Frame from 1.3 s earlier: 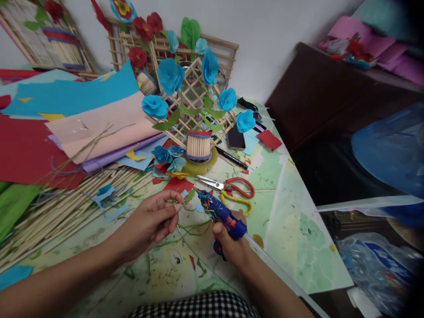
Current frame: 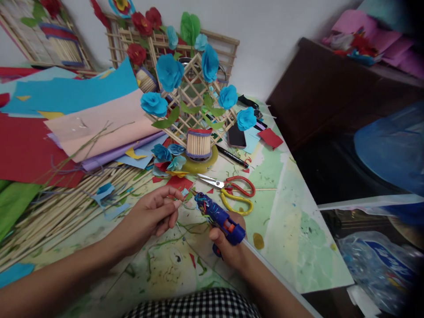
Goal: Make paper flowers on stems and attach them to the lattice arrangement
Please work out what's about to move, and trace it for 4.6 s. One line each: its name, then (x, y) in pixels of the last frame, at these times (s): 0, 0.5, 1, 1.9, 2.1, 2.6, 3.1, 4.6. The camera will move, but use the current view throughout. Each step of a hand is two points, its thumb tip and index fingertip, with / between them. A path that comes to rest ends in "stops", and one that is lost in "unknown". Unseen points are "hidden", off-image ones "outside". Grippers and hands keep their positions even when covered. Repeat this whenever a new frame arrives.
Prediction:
blue hot glue gun: (220, 217) (225, 214) (223, 217) (226, 216) (222, 219) (233, 218) (225, 225) (227, 223)
left hand: (185, 200)/(183, 201) (185, 203)/(182, 202) (182, 203)/(182, 201) (161, 209)/(173, 202) (160, 212)/(176, 203) (175, 207)/(179, 203) (184, 206)/(185, 207) (180, 204)/(180, 206)
right hand: (211, 232)/(225, 238) (213, 227)/(227, 235) (211, 232)/(227, 236) (211, 231)/(227, 238) (208, 234)/(226, 240) (219, 234)/(229, 241) (206, 243)/(222, 242) (209, 240)/(226, 242)

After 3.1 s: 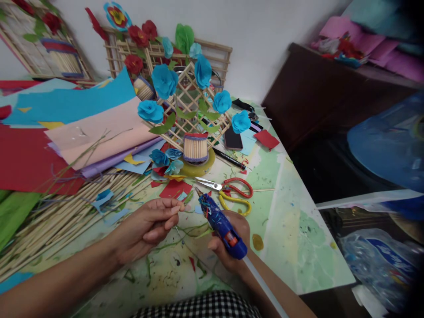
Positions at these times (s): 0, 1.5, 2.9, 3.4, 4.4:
blue hot glue gun: (222, 226) (223, 224) (221, 225) (212, 241) (220, 228)
left hand: (182, 209)/(182, 210) (178, 207)/(178, 209) (165, 214)/(174, 206) (180, 206)/(180, 213) (181, 215)/(174, 222)
right hand: (203, 244)/(220, 243) (205, 241)/(223, 243) (203, 245)/(222, 246) (189, 271)/(215, 251) (203, 240)/(223, 233)

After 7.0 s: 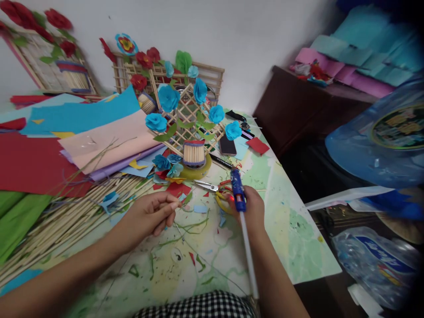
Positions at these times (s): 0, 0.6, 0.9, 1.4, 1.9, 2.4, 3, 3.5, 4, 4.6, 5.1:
blue hot glue gun: (238, 190) (231, 189) (230, 193) stops
small green paper leaf: (187, 199) (172, 196) (159, 190) (155, 178) (155, 177) (181, 198) (183, 199) (184, 200) stops
thin green paper stem: (191, 225) (191, 225) (191, 225) (191, 225) (144, 219) (178, 209) (209, 193) (186, 228) (183, 212) (193, 213) (192, 214)
left hand: (182, 205)/(180, 209) (163, 214)/(167, 206) (148, 199)/(149, 201) (148, 185)/(149, 186) (149, 184)/(151, 186) (180, 205)/(179, 202) (183, 208)/(179, 209) (182, 212)/(178, 211) (179, 199)/(177, 205) (183, 206)/(185, 222) (184, 208)/(185, 222)
right hand: (226, 192)/(233, 193) (234, 198)/(236, 185) (193, 221)/(189, 224) (176, 235)/(173, 237) (147, 233)/(148, 234) (195, 177)/(205, 179) (233, 178)/(237, 174) (182, 209)/(182, 218) (189, 201)/(190, 211) (203, 184)/(201, 192) (199, 185)/(194, 195)

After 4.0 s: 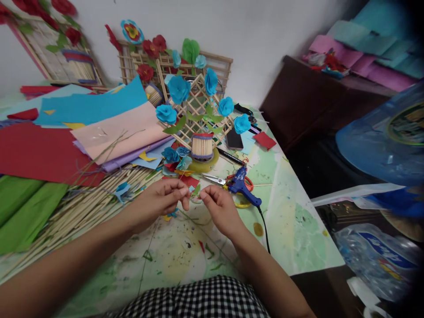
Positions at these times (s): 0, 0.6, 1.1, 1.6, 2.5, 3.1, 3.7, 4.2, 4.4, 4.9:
small green paper leaf: (195, 191) (200, 191) (199, 191) (199, 191) (200, 191) (223, 165) (231, 162) (226, 162) (226, 161) (222, 158)
thin green paper stem: (195, 203) (206, 204) (205, 205) (205, 205) (213, 211) (246, 179) (246, 170) (243, 170) (241, 170) (233, 163)
left hand: (191, 190)/(189, 197) (196, 198)/(197, 213) (197, 199)/(198, 213) (196, 198)/(198, 212) (198, 195)/(198, 209) (221, 166)/(212, 191) (215, 168)/(221, 160) (216, 161)/(216, 154) (215, 164)/(217, 155) (209, 158)/(209, 151)
right hand: (200, 193)/(201, 202) (214, 177)/(212, 184) (210, 177)/(206, 187) (209, 178)/(204, 185) (213, 175)/(209, 180) (240, 137)/(229, 148) (256, 136)/(238, 147) (244, 145)/(233, 149) (244, 143)/(235, 151) (237, 147)/(233, 153)

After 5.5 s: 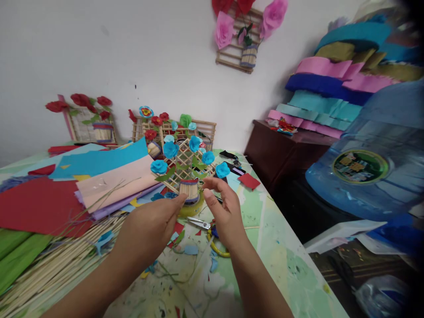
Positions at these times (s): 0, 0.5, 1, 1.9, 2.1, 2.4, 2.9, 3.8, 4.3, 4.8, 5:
small green paper leaf: (191, 201) (192, 199) (195, 204) (190, 204) (190, 204) (189, 203) (189, 204) (202, 191) (207, 190) (212, 186) (210, 185)
thin green paper stem: (192, 208) (195, 204) (197, 207) (193, 206) (193, 206) (191, 205) (191, 205) (203, 194) (207, 193) (211, 190) (211, 190)
left hand: (178, 207)/(186, 196) (178, 207)/(185, 197) (187, 208)/(190, 199) (184, 204)/(185, 204) (183, 205)/(182, 204) (182, 204)/(181, 204) (181, 202)/(182, 203) (202, 192)/(205, 191) (206, 191)/(209, 191) (205, 185)/(204, 192) (205, 183)/(202, 190)
right hand: (205, 190)/(202, 181) (199, 194)/(195, 195) (204, 194)/(200, 199) (199, 194)/(194, 196) (198, 193)/(193, 195) (195, 193)/(192, 198) (197, 195)/(194, 196) (206, 190)/(202, 194) (208, 191)/(202, 196) (216, 188)/(207, 189) (217, 189)/(206, 190)

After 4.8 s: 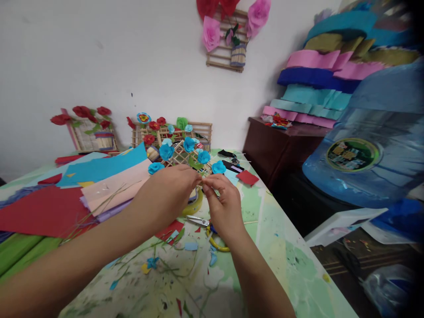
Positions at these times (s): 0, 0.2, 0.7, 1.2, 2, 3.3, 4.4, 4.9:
small green paper leaf: (201, 181) (199, 181) (197, 183) (199, 175) (210, 179) (207, 186) stops
thin green paper stem: (201, 185) (200, 185) (199, 187) (206, 177) (212, 183) (210, 225) (211, 227) (213, 231)
left hand: (194, 180)/(195, 188) (194, 179)/(193, 186) (185, 185)/(185, 191) (196, 173)/(191, 179) (207, 175)/(201, 179) (207, 184)/(200, 189) (200, 190)/(196, 192) (200, 189)/(193, 194)
right hand: (204, 183)/(196, 185) (205, 184)/(195, 186) (203, 186)/(192, 190) (218, 175)/(217, 180) (214, 181)/(208, 185) (204, 191)/(200, 203) (208, 192)/(203, 202) (212, 192)/(207, 201)

